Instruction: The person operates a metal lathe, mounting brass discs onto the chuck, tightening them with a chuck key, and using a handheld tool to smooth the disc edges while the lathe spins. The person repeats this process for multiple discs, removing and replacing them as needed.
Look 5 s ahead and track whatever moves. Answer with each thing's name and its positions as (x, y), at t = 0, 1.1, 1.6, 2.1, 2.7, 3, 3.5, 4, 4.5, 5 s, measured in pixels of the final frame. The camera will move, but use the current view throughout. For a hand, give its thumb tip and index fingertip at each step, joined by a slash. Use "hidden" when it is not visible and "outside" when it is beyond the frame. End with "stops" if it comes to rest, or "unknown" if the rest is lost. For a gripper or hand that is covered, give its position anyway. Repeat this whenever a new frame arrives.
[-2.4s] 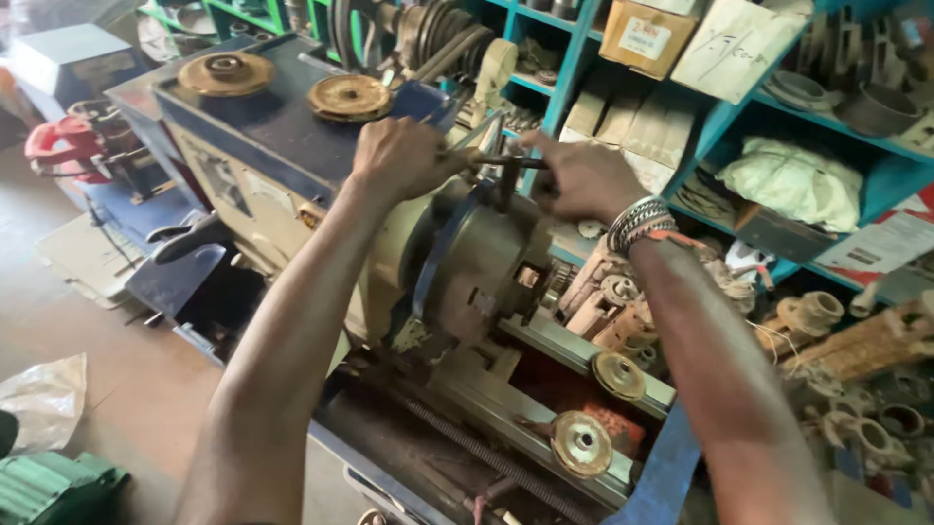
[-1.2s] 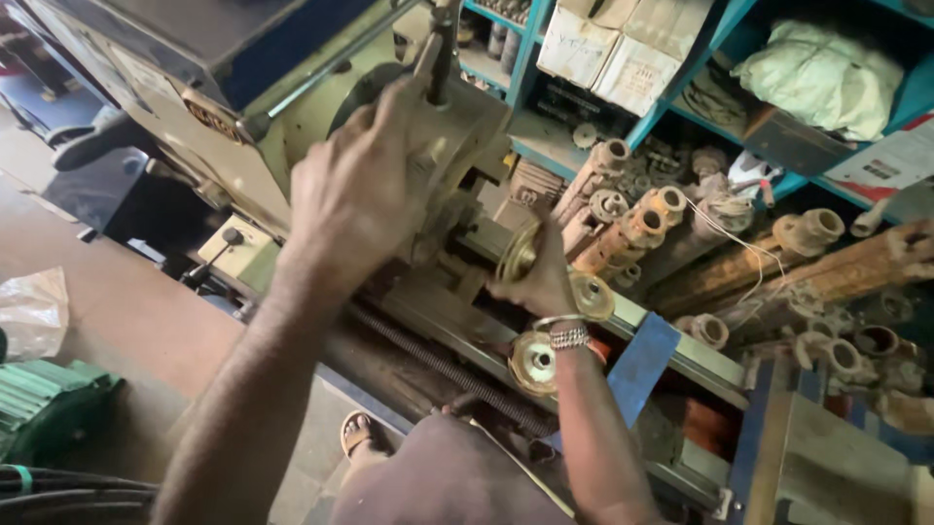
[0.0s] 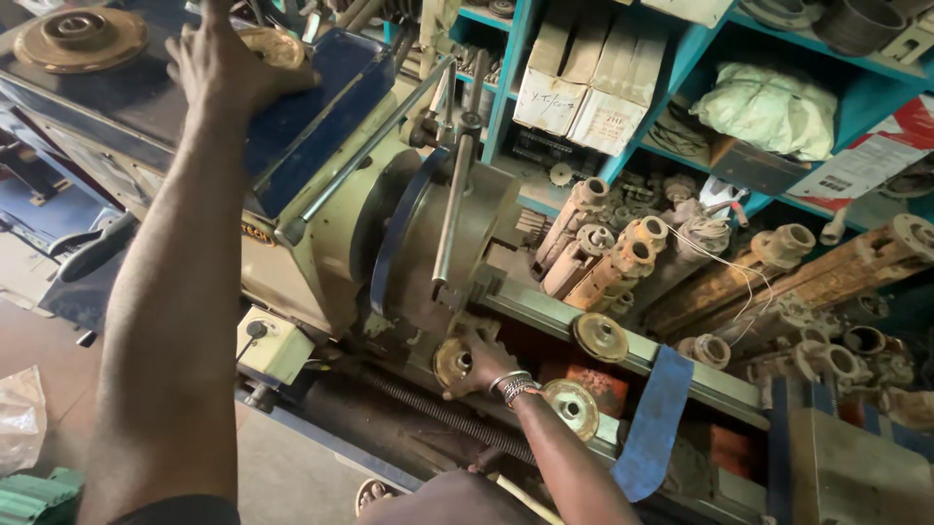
brass impeller disc: (271, 51) (568, 408) (599, 386) (532, 272) (521, 269) (520, 262) (525, 271) stops
left hand: (306, 84)/outside (526, 371)/(551, 326) (562, 348)/(565, 326) (484, 270)/(473, 224) (455, 181)/(382, 120) (443, 142)/(373, 163) (414, 190)/(364, 167) (360, 128)/(365, 116) (374, 129)/(375, 119) unknown
right hand: (451, 401)/(463, 328) (660, 400)/(587, 354) (697, 404)/(619, 336) (524, 301)/(548, 237) (508, 289)/(537, 232) (509, 287)/(539, 230) (495, 141)/(522, 93) (471, 150)/(537, 154) (473, 164)/(544, 171) (424, 147)/(467, 123)

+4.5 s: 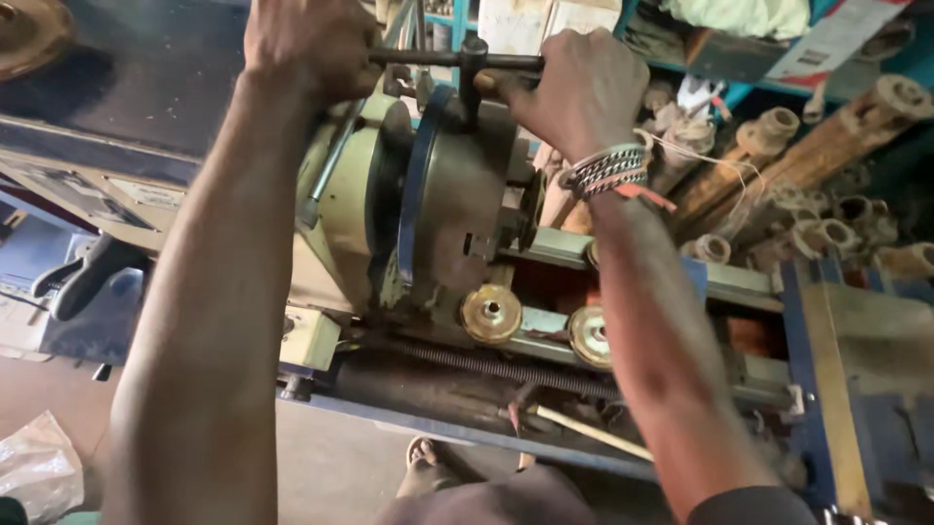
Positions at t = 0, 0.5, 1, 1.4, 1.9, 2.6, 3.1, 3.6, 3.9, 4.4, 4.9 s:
T-handle chuck key: (471, 64) (470, 70) (724, 255) (680, 303) (699, 315) stops
small handheld smoothing tool: hidden hidden hidden hidden (558, 327) (568, 211) (559, 203) (554, 212) stops
black switch lever: (301, 335) (301, 335) (301, 335) (294, 311) (294, 327) (328, 323) stops
right hand: (481, 93)/(555, 88) (428, 83)/(468, 47) (701, 260)/(708, 266) (662, 303)/(681, 301) (568, 332)/(567, 326) (576, 220)/(571, 209) (571, 209)/(566, 202) (567, 213)/(555, 202) (565, 212)/(557, 209) (554, 207)/(547, 207) (549, 209)/(549, 214)

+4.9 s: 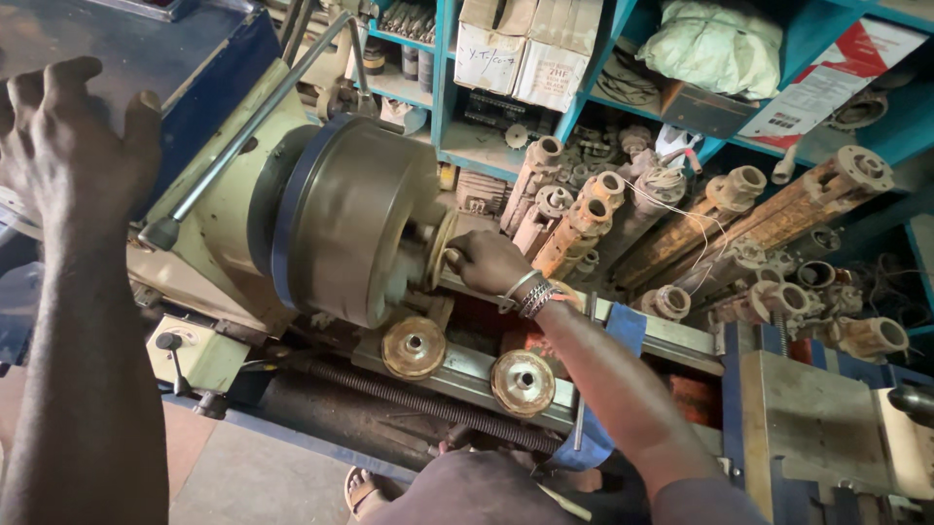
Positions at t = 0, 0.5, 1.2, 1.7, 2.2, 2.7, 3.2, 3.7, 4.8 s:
small handheld smoothing tool: (452, 257) (457, 249) (453, 264) (455, 273) (451, 253) (454, 254) (452, 254) (452, 264) (469, 271)
left hand: (138, 125)/(86, 81) (140, 133)/(99, 96) (128, 129)/(85, 90) (130, 135)/(94, 97) (127, 137)/(92, 103) (126, 136)/(104, 107) (127, 134)/(106, 105) (128, 132)/(107, 103) (142, 120)/(111, 95)
right hand: (449, 256)/(452, 261) (462, 249)/(476, 268) (467, 263)/(462, 274) (470, 281)/(469, 275) (479, 267)/(471, 260) (478, 267)/(472, 261) (481, 269)/(477, 266) (453, 265)/(457, 265) (478, 278)/(469, 277)

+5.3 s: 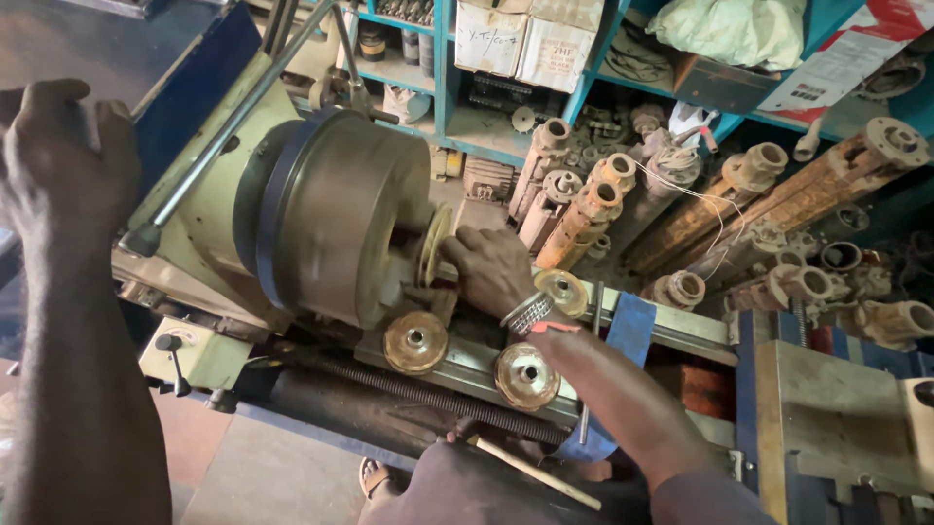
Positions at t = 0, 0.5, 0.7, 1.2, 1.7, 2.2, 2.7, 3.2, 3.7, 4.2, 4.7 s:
left hand: (105, 131)/(79, 103) (104, 134)/(77, 108) (102, 136)/(75, 108) (99, 140)/(74, 113) (87, 139)/(57, 109) (103, 140)/(69, 111) (88, 141)/(46, 103) (88, 129)/(38, 97) (86, 133)/(30, 99) (94, 136)/(39, 98) (99, 140)/(43, 98)
right hand: (458, 267)/(452, 252) (447, 250)/(450, 249) (450, 253)/(449, 247) (461, 259)/(454, 253) (464, 262)/(462, 254) (459, 255)/(448, 248) (456, 251)/(457, 244) (450, 268)/(464, 272) (458, 248)/(473, 268) (452, 248)/(472, 267) (446, 253)/(467, 262)

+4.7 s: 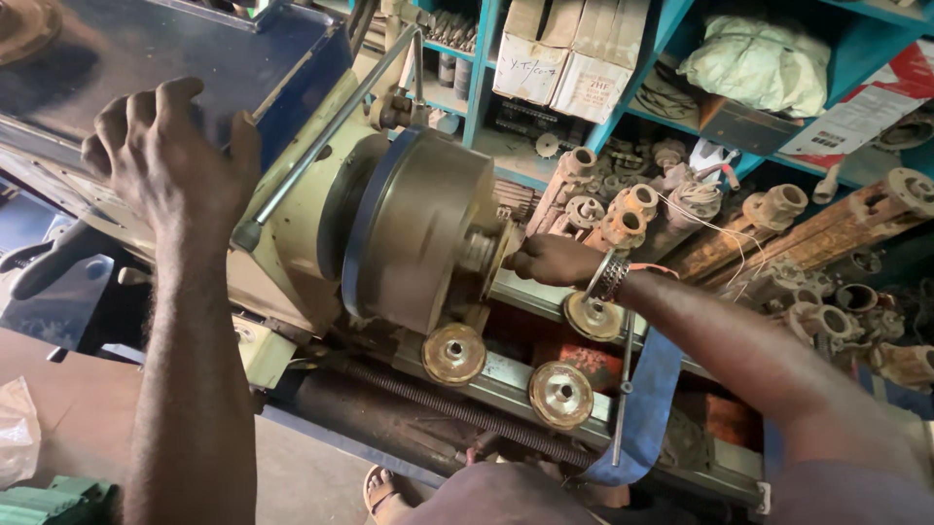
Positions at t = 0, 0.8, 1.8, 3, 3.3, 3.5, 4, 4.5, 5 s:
left hand: (230, 135)/(191, 95) (239, 132)/(200, 95) (240, 137)/(207, 109) (243, 130)/(225, 111) (239, 124)/(208, 111) (241, 126)/(207, 109) (240, 124)/(206, 113) (249, 129)/(233, 119) (249, 126)/(229, 114)

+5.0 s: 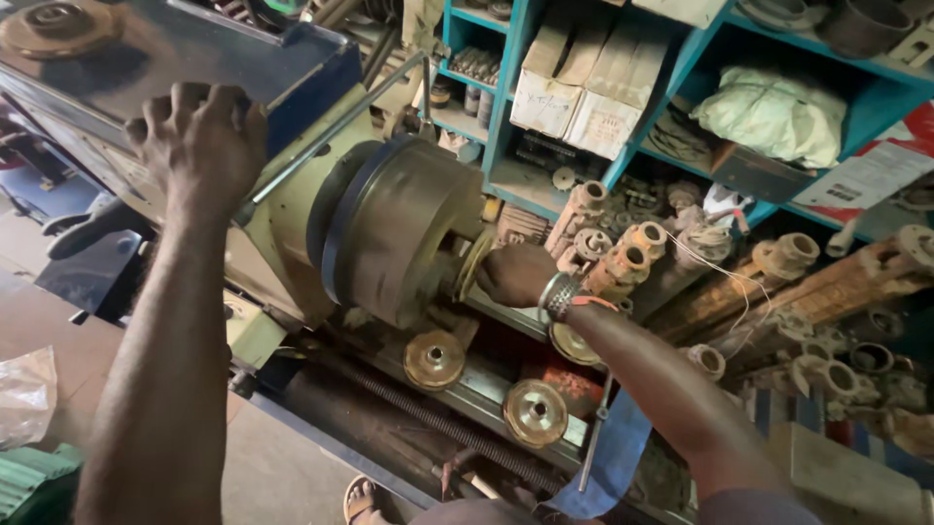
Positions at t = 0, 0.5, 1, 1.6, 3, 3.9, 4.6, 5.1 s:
right hand: (481, 276)/(501, 282) (488, 280)/(507, 281) (481, 274)/(497, 293) (483, 273)/(501, 298) (484, 279)/(509, 286) (485, 276)/(510, 282) (482, 284)/(492, 300) (479, 278)/(482, 292)

